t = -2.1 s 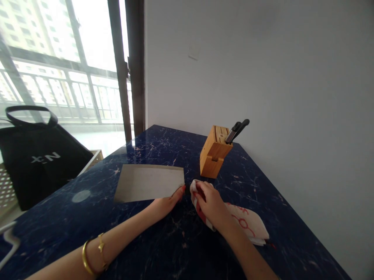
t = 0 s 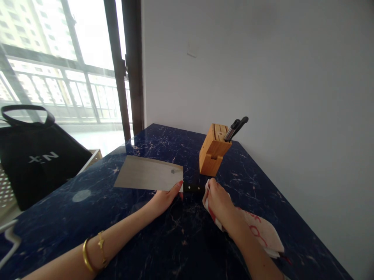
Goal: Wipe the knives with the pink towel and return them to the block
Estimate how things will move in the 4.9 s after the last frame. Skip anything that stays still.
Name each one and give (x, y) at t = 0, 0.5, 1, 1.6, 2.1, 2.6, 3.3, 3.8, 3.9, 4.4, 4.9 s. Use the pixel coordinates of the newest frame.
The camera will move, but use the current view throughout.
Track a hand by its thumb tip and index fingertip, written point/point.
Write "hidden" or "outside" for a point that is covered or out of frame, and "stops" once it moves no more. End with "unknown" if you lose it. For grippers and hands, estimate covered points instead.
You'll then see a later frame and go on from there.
steel cleaver with black handle: (159, 175) (157, 180) (161, 180) (159, 180) (159, 179) (159, 178) (161, 180) (158, 174) (158, 173) (177, 153) (177, 159)
pink patterned towel: (248, 222) (234, 220) (234, 222) (233, 221) (233, 220) (235, 220) (234, 220) (231, 218) (230, 216) (214, 219) (225, 224)
left hand: (182, 182)/(182, 200) (182, 184)/(181, 197) (183, 189)/(186, 193) (183, 188)/(187, 193) unknown
right hand: (209, 188)/(207, 188) (194, 191)/(189, 191) (191, 191)/(186, 193) (191, 190)/(185, 189) (194, 187)/(190, 185) (192, 195)/(191, 189) (194, 196)/(193, 191) (191, 191)/(192, 188) (191, 190)/(191, 186) (199, 184)/(200, 187) (202, 190)/(200, 192)

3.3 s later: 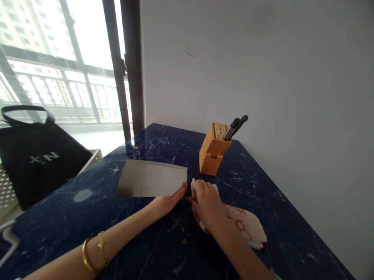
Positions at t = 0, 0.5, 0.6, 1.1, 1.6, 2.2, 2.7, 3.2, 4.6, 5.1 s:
steel cleaver with black handle: (161, 180) (158, 174) (158, 173) (177, 152) (177, 159) (175, 166) (172, 168) (170, 168) (170, 170) (167, 168)
pink patterned towel: (234, 219) (231, 217) (230, 215) (215, 218) (225, 223) (227, 223) (224, 221) stops
left hand: (185, 189)/(186, 196) (184, 180)/(181, 196) (183, 180)/(182, 194) (185, 184)/(177, 190) (176, 170)/(180, 163) (177, 174)/(179, 172) (176, 174)/(177, 170) (176, 174)/(175, 171) (174, 174)/(174, 171) (172, 171)/(171, 168)
right hand: (194, 195)/(193, 190) (191, 190)/(192, 187) (191, 189)/(191, 186) (199, 184)/(200, 187) (202, 190)/(200, 191) (205, 190)/(206, 189) (206, 182)/(199, 178) (203, 183)/(194, 180) (203, 186)/(193, 183) (212, 184)/(205, 184)

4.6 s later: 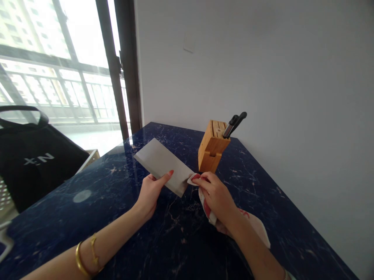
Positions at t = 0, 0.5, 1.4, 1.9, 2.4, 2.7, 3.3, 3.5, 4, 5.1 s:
steel cleaver with black handle: (168, 169) (165, 167) (167, 164) (167, 165) (167, 166) (165, 164) (165, 164) (164, 164) (164, 165) (161, 165)
pink patterned towel: (221, 222) (222, 220) (211, 214) (233, 215) (236, 216) (215, 217) (215, 216) (219, 217) (222, 219) (224, 216)
left hand: (172, 173)/(172, 170) (169, 170)/(169, 167) (175, 174)/(173, 167) (175, 174)/(174, 170) (174, 175)/(172, 170) (172, 172)/(169, 167) (172, 171)/(169, 166) (170, 170)/(167, 166) (168, 170)/(165, 165) (159, 168)/(158, 165)
right hand: (201, 185)/(191, 181) (211, 182)/(204, 182) (204, 181)/(198, 175) (198, 183)/(193, 178) (201, 182)/(197, 177) (208, 181)/(204, 178) (208, 181)/(204, 177) (211, 180)/(206, 180) (214, 180)/(211, 184) (215, 176)/(214, 172)

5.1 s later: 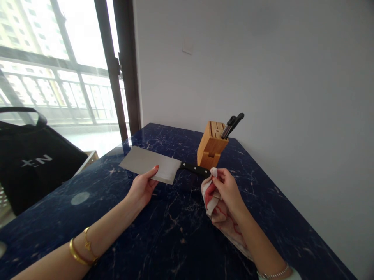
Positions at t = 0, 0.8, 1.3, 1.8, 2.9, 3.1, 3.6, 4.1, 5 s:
steel cleaver with black handle: (160, 166) (157, 162) (163, 166) (167, 167) (169, 170) (167, 167) (168, 167) (166, 169) (156, 160)
pink patterned towel: (223, 216) (220, 217) (216, 217) (214, 219) (213, 219) (212, 220) (211, 220) (217, 220) (220, 218)
left hand: (158, 169)/(157, 165) (157, 165)/(155, 160) (169, 171)/(166, 165) (173, 174)/(172, 169) (176, 177)/(174, 172) (177, 178)/(175, 172) (178, 178)/(176, 172) (171, 173)/(169, 167) (157, 163)/(155, 158)
right hand: (214, 176)/(213, 172) (211, 177)/(210, 175) (210, 178)/(208, 176) (205, 179)/(203, 178) (205, 180)/(199, 175) (204, 181)/(196, 176) (203, 183)/(195, 179) (208, 183)/(203, 180) (210, 183)/(207, 180)

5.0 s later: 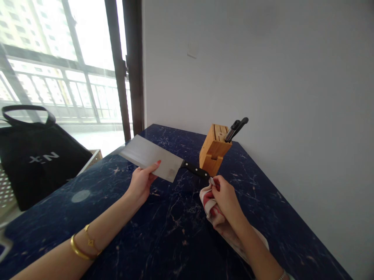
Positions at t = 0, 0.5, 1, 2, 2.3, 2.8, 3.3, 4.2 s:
steel cleaver with black handle: (160, 161) (166, 164) (178, 160) (229, 112) (249, 94) (251, 96) (251, 105) (220, 117)
left hand: (161, 164)/(159, 159) (163, 167)/(163, 163) (166, 167)/(176, 167) (190, 195)/(191, 208) (190, 195)/(190, 209) (189, 194)/(188, 208) (189, 194)/(187, 211) (189, 195)/(187, 212)
right hand: (213, 185)/(209, 183) (210, 175)/(215, 163) (227, 152)/(223, 148) unknown

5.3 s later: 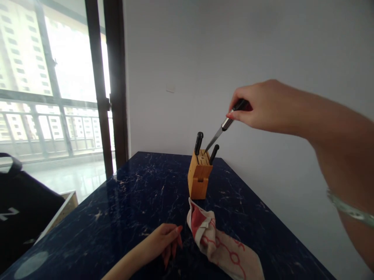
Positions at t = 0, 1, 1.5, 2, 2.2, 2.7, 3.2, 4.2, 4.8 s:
pink patterned towel: (219, 243) (207, 231) (228, 220) (227, 220) (227, 221) (233, 220) (219, 221) (229, 222) (220, 227)
chef's knife with black and silver handle: (222, 129) (153, 197) (153, 198) (166, 189) (183, 199) (182, 212) (181, 216) (181, 222) (183, 221)
left hand: (182, 226)/(181, 248) (164, 204)/(166, 209) (161, 210)/(161, 211) (165, 205)/(168, 210) (176, 215)/(178, 219) (175, 221)/(176, 225) (175, 228)/(176, 229) (171, 231)/(170, 229) (172, 235)/(173, 233)
right hand: (227, 110)/(231, 117) (218, 238)/(208, 226) (200, 213)/(198, 207) (196, 218)/(197, 219) (195, 218)/(198, 218) (207, 206)/(207, 209) (188, 215)/(186, 217) (202, 210)/(197, 204) (186, 222)/(182, 223)

